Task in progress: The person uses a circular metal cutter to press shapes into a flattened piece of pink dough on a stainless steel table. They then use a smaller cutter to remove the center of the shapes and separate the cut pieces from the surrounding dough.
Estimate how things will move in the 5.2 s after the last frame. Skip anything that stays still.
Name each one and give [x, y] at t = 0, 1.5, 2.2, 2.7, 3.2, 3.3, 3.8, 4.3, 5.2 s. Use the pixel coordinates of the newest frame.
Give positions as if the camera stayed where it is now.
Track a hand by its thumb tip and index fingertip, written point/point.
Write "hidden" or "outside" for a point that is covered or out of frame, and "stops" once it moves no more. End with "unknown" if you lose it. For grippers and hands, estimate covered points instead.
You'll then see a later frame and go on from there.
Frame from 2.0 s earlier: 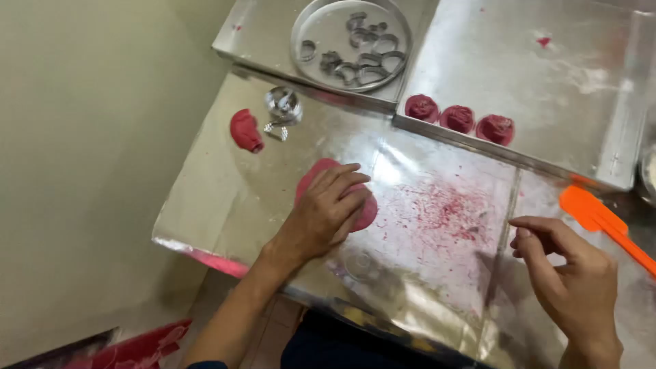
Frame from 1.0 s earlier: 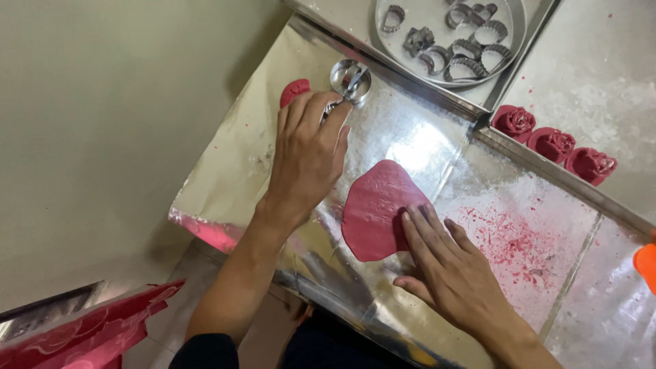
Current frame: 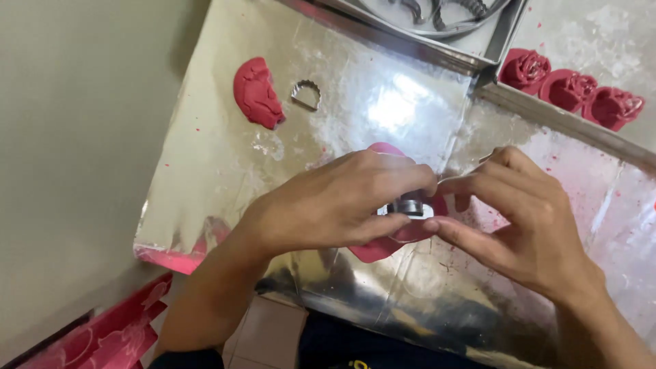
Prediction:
round metal cutter with handle: [410, 210] [388, 239] [384, 221] [384, 222] [382, 216] [383, 214] [377, 210] [375, 213] [372, 214]
left hand: [413, 219]/[417, 212] [391, 213]/[414, 207] [391, 164]/[376, 176] [392, 174]/[385, 153] [369, 150]/[368, 146] [368, 145]/[367, 143] [321, 100]/[336, 102] [332, 108]/[347, 106] [330, 112]/[337, 108]
right hand: [433, 225]/[441, 198] [402, 230]/[417, 220] [384, 234]/[400, 209] [394, 230]/[411, 237] [409, 235]/[385, 213] [408, 235]/[392, 221] [401, 238]/[380, 220] [399, 233]/[383, 219] [383, 222]/[382, 226]

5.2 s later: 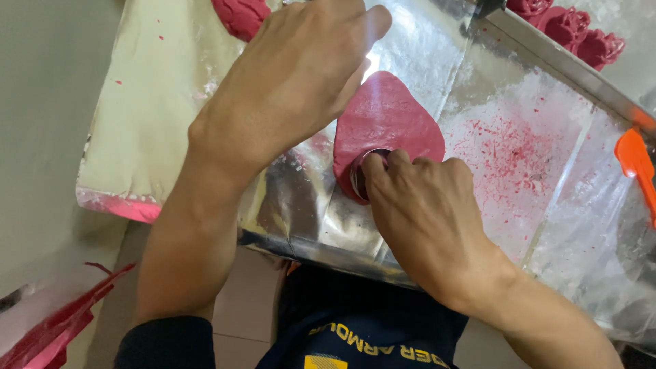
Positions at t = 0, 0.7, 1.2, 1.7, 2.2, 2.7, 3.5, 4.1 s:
round metal cutter with handle: [371, 176] [449, 139] [396, 26] outside stops
small fluted D-shaped metal cutter: outside outside outside [318, 3] [388, 94] [447, 171] [439, 167] [437, 163]
left hand: [343, 56]/[353, 50] [342, 17]/[340, 21] outside [307, 9]/outside [409, 97]/[413, 72] [432, 175]/[437, 158] [414, 175]/[427, 162] [428, 161]/[427, 159]
right hand: [384, 182]/[384, 186] [467, 155]/[484, 152] [422, 14]/[452, 40] [446, 18]/outside [602, 163]/[599, 159] [456, 180]/[470, 166] [436, 174]/[449, 162] [432, 174]/[443, 159]

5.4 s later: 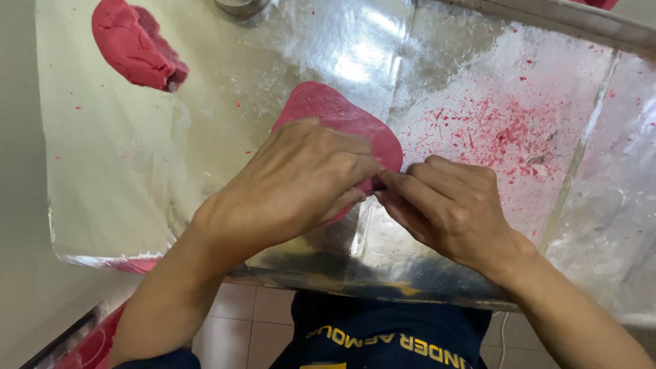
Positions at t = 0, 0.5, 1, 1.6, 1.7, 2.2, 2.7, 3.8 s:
small fluted D-shaped metal cutter: [374, 184] [375, 185] [378, 183] [379, 180] [379, 180] [380, 181] [381, 181] [244, 51]
left hand: [366, 184]/[357, 188] [368, 188]/[354, 188] [369, 185]/[350, 185] [372, 185]/[354, 189] [370, 187]/[356, 185] [364, 193]/[354, 187] [370, 180]/[358, 172] [243, 62]/[218, 49]
right hand: [379, 191]/[382, 175] [373, 195]/[383, 175] [374, 191]/[383, 173] [374, 189]/[384, 170] [375, 190]/[384, 171] [376, 190]/[385, 171] [394, 171]/[400, 154] [462, 147]/[462, 156]

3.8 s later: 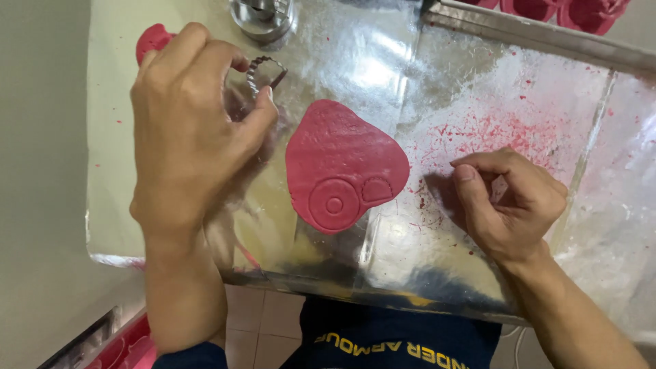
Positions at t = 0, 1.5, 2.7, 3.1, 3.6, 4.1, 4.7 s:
small fluted D-shaped metal cutter: [266, 77] [400, 177] [397, 170] stops
left hand: [265, 86]/[244, 75] [381, 163]/[386, 166] [389, 171]/[383, 166] [387, 162]/[377, 174] [387, 169]/[385, 170] [388, 163]/[389, 163] [382, 159]/[385, 162]
right hand: [463, 163]/[463, 171] [401, 190]/[413, 167] [393, 186]/[409, 160] [391, 182]/[404, 164] stops

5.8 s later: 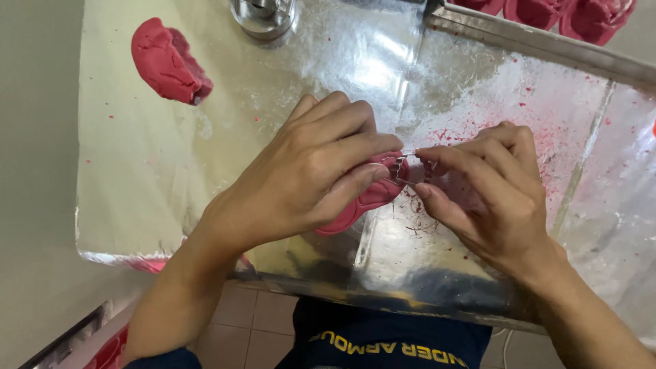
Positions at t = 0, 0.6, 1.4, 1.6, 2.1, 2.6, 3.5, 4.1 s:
small fluted D-shaped metal cutter: [409, 169] [358, 169] [354, 167] [354, 168] [362, 167] stops
left hand: [385, 162]/[396, 149] [347, 166]/[347, 154] [349, 182]/[341, 159] [345, 176]/[337, 164] [354, 176]/[347, 170] [352, 180]/[349, 163] [362, 170]/[343, 171] [367, 174]/[350, 167]
right hand: [415, 186]/[427, 151] [372, 176]/[364, 149] [365, 171]/[361, 147] [368, 174]/[361, 145] [362, 174]/[364, 161] [360, 172]/[363, 159] [361, 175]/[368, 159] [359, 172]/[372, 160]

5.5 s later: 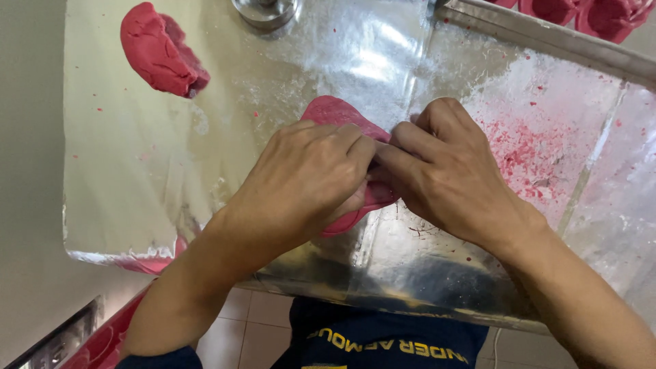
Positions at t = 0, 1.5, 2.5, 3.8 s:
small fluted D-shaped metal cutter: [373, 166] [374, 140] [365, 139] [362, 138]
left hand: [389, 181]/[354, 170] [365, 135]/[364, 130] [359, 141]/[353, 135] [362, 140]/[352, 137]
right hand: [377, 147]/[388, 157] [372, 151]/[400, 122] [369, 155]/[382, 124] [365, 149]/[376, 132]

